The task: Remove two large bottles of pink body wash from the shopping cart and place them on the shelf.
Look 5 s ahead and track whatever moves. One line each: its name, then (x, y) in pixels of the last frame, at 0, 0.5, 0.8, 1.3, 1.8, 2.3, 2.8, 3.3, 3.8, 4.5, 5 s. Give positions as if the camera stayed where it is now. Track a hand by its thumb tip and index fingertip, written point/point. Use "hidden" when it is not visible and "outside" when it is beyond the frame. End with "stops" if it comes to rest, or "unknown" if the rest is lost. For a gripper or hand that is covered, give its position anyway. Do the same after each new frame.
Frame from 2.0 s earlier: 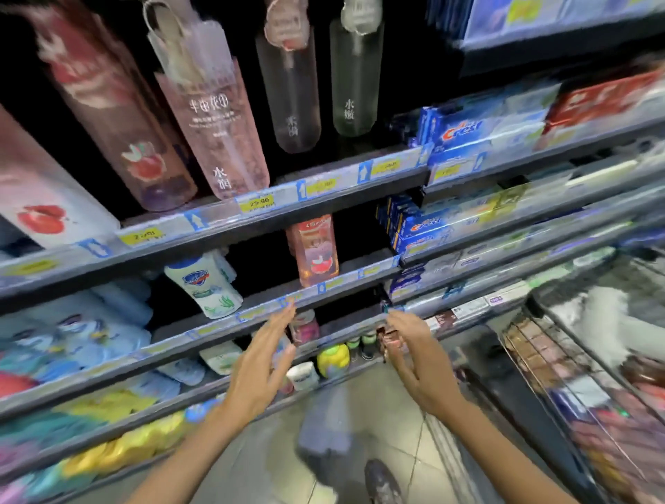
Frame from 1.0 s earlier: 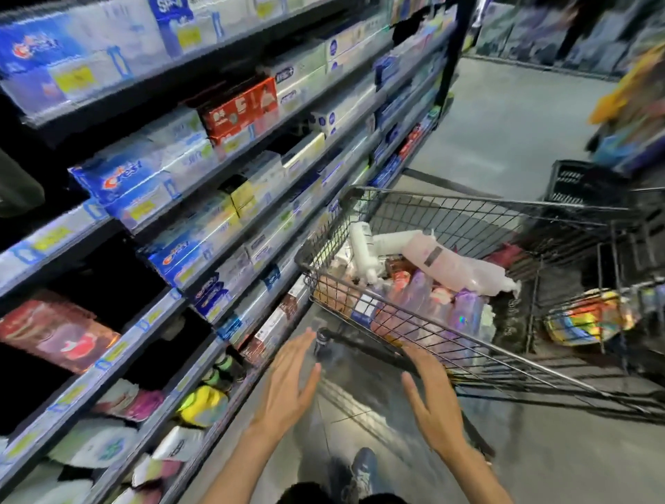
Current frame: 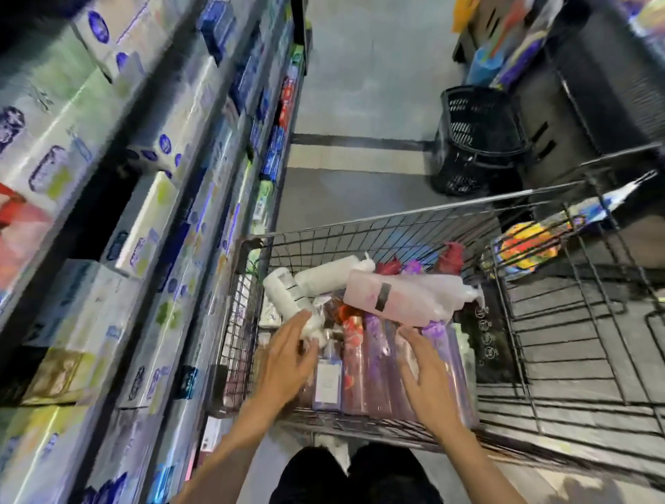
large pink pump bottle: (393, 298) (397, 301) (394, 305) (334, 295) (330, 292) (338, 304) (336, 321) (311, 349) outside outside outside
large pink pump bottle: (439, 290) (439, 290) (439, 290) (424, 289) (427, 286) (424, 289) (425, 318) (403, 320) (338, 432) outside outside
left hand: (317, 338)/(310, 312) (395, 309)/(394, 270) (394, 305)/(397, 279) (354, 293)/(329, 282) (355, 290)/(338, 277) (360, 294)/(350, 295) (353, 318)/(344, 302) (315, 349)/(313, 340) outside/(234, 475) outside outside
right hand: (397, 349)/(397, 329) (418, 320)/(422, 311) (437, 314)/(439, 306) (417, 293)/(413, 291) (415, 258)/(406, 278) (410, 269)/(406, 277) (407, 324)/(419, 317) (397, 326)/(392, 311) (347, 477)/(325, 411) outside outside

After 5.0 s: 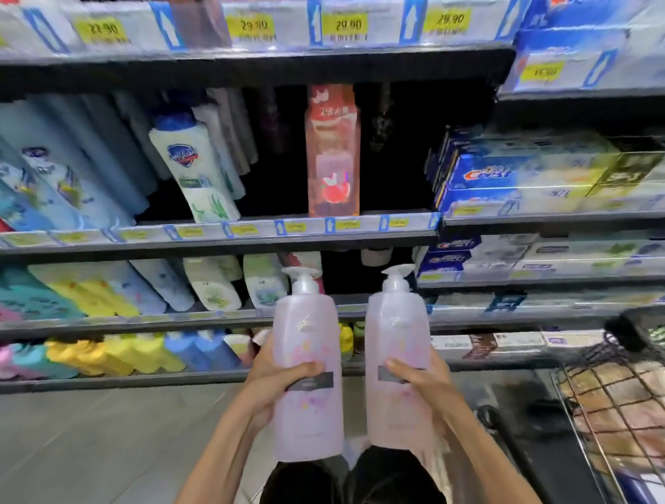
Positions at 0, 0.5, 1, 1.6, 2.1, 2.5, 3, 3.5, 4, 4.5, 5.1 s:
large pink pump bottle: (308, 372) (323, 371) (319, 379) (321, 378) (326, 376) (323, 376) (332, 361) (369, 283) (375, 280) (376, 273) (381, 273)
large pink pump bottle: (399, 366) (376, 345) (367, 289) (371, 269) (377, 268) (378, 260) (394, 236) stops
left hand: (325, 375)/(307, 336) (331, 369)/(319, 333) (325, 380)/(314, 337) (326, 388)/(316, 347) (333, 383)/(323, 346) (334, 382)/(321, 346) (342, 373)/(328, 331) (379, 297)/(362, 266) (385, 292)/(375, 273) (375, 294)/(357, 280) (380, 295)/(366, 274)
right hand: (384, 365)/(393, 346) (369, 330)/(378, 317) (359, 276)/(366, 270) (365, 268)/(372, 254) (370, 275)/(392, 253) (383, 271)/(395, 252) (384, 305)/(386, 290) (391, 316)/(392, 301) stops

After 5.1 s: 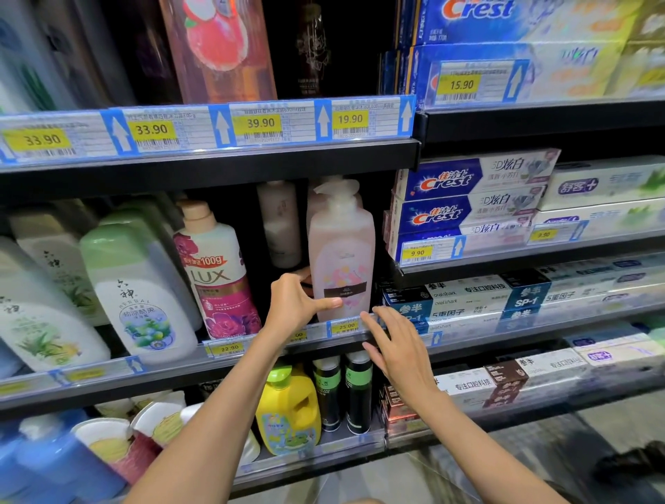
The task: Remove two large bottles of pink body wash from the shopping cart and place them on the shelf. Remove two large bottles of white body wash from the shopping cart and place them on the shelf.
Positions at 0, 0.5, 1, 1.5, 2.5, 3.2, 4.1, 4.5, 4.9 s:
left hand: (345, 300)/(321, 276) (321, 321)/(291, 283) (276, 156)/(292, 156) unknown
right hand: (369, 346)/(369, 314) (378, 342)/(381, 311) (436, 219)/(423, 212) unknown

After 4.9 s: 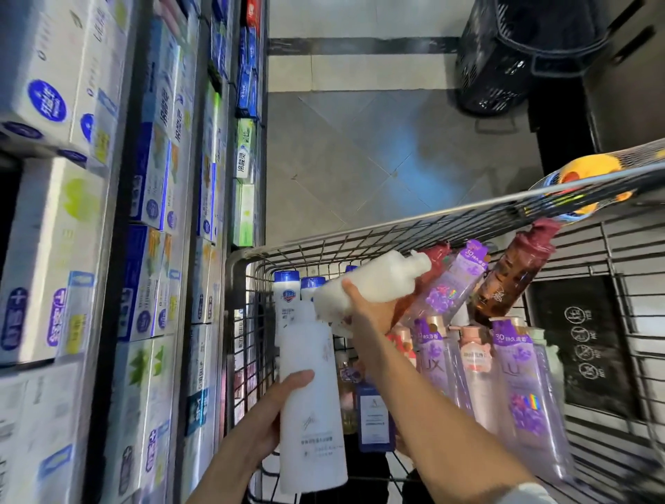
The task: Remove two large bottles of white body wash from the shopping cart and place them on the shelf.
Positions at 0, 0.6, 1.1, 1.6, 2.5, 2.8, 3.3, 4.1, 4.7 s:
large white pump bottle: (311, 403) (311, 391) (315, 385) (335, 413) outside outside outside outside outside
large white pump bottle: (369, 285) (390, 380) (377, 394) (411, 382) outside outside outside outside outside
left hand: (320, 401)/(327, 384) (327, 387)/(329, 371) (324, 366)/(327, 365) (351, 406)/(350, 383) outside outside outside outside outside
right hand: (343, 279)/(380, 290) (368, 390)/(416, 368) (352, 408)/(394, 376) (391, 396)/(399, 359) outside outside outside outside outside

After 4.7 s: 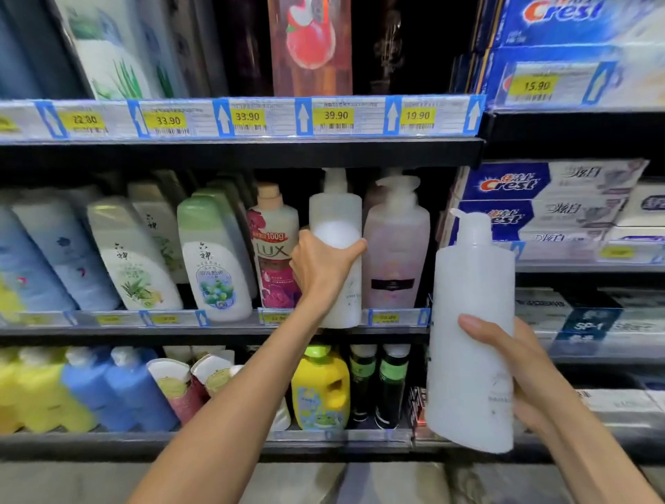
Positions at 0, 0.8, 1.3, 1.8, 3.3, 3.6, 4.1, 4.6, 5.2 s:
large white pump bottle: (336, 255) (339, 240) (338, 232) (334, 228) (329, 180) stops
large white pump bottle: (472, 343) (438, 359) (422, 364) (409, 373) (330, 252) stops
left hand: (366, 235)/(319, 238) (338, 272)/(339, 279) (337, 276)/(333, 281) (346, 247)/(333, 252) (297, 334)/(307, 310) (298, 334)/(307, 310) (295, 334)/(307, 310) (294, 336)/(307, 311) (286, 303)/(285, 289)
right hand: (457, 336)/(445, 309) (431, 353)/(419, 333) (414, 357)/(405, 332) (396, 370)/(395, 340) (305, 266)/(346, 258) (313, 279)/(348, 260) (328, 279)/(351, 265) (385, 285)/(408, 270) (389, 285)/(398, 268)

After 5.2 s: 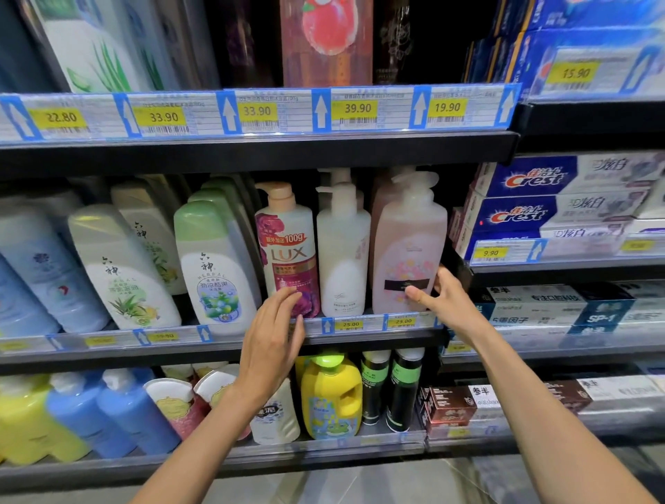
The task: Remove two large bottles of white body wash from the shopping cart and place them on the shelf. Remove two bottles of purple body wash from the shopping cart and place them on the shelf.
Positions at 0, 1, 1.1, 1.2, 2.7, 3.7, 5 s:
large pink pump bottle: (408, 253) outside outside outside hidden hidden hidden

